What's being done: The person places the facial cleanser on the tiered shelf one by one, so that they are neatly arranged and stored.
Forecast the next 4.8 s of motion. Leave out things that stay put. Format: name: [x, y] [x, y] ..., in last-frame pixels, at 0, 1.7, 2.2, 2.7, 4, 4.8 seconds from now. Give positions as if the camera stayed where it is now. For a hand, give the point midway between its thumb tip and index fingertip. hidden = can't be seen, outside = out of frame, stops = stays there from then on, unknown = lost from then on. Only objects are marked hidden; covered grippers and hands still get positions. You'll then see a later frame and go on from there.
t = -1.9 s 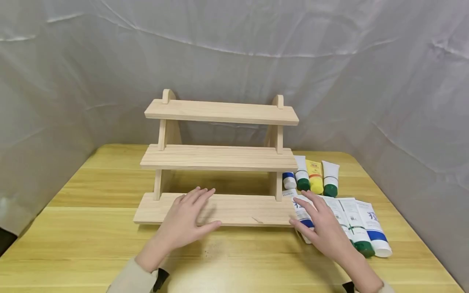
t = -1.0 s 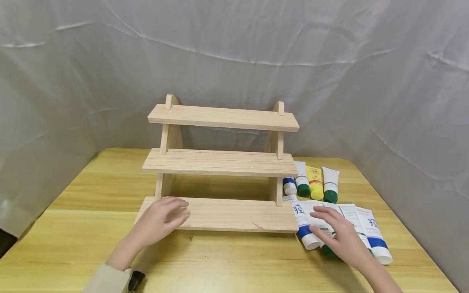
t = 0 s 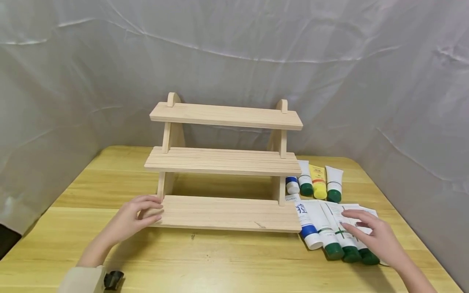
white tube with blue band: [370, 215] hidden hidden [379, 236] [351, 193] [319, 175]
left hand: [163, 213] [153, 209] stops

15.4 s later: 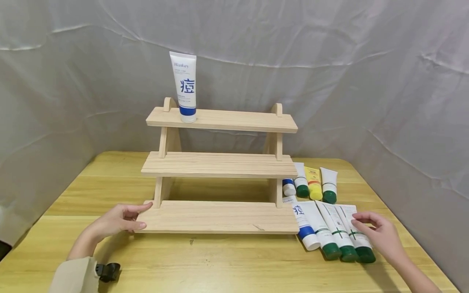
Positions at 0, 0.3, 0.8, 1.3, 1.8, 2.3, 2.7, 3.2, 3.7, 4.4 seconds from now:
white tube with green cap: [355, 233] [355, 233] [355, 233] [356, 233] [357, 233] [362, 215] [359, 206] [343, 196] [333, 185] [311, 167]
right hand: [354, 218] [360, 226] [363, 232] [359, 230] [354, 227] [362, 212] [358, 204] [343, 193] [331, 185] [309, 170]

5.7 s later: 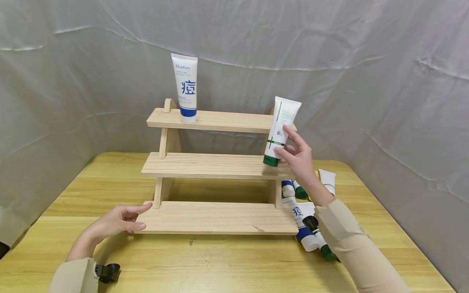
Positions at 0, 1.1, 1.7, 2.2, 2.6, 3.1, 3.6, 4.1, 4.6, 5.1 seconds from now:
white tube with green cap: [280, 132] [258, 106] [251, 98] [244, 90] [237, 89] [231, 89] [227, 88] stops
right hand: [280, 136] [257, 114] [249, 107] [242, 100] [236, 100] [231, 100] [229, 103] [235, 103] [246, 115] [261, 124]

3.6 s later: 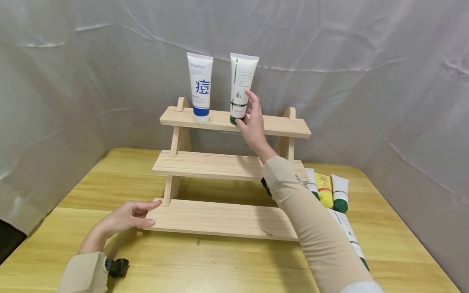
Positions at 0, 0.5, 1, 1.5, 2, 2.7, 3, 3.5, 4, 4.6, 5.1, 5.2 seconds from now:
right hand: [243, 104] [249, 104] [260, 116] [275, 126] [286, 146] [317, 175] [328, 186] [346, 209] [350, 227] [352, 234] stops

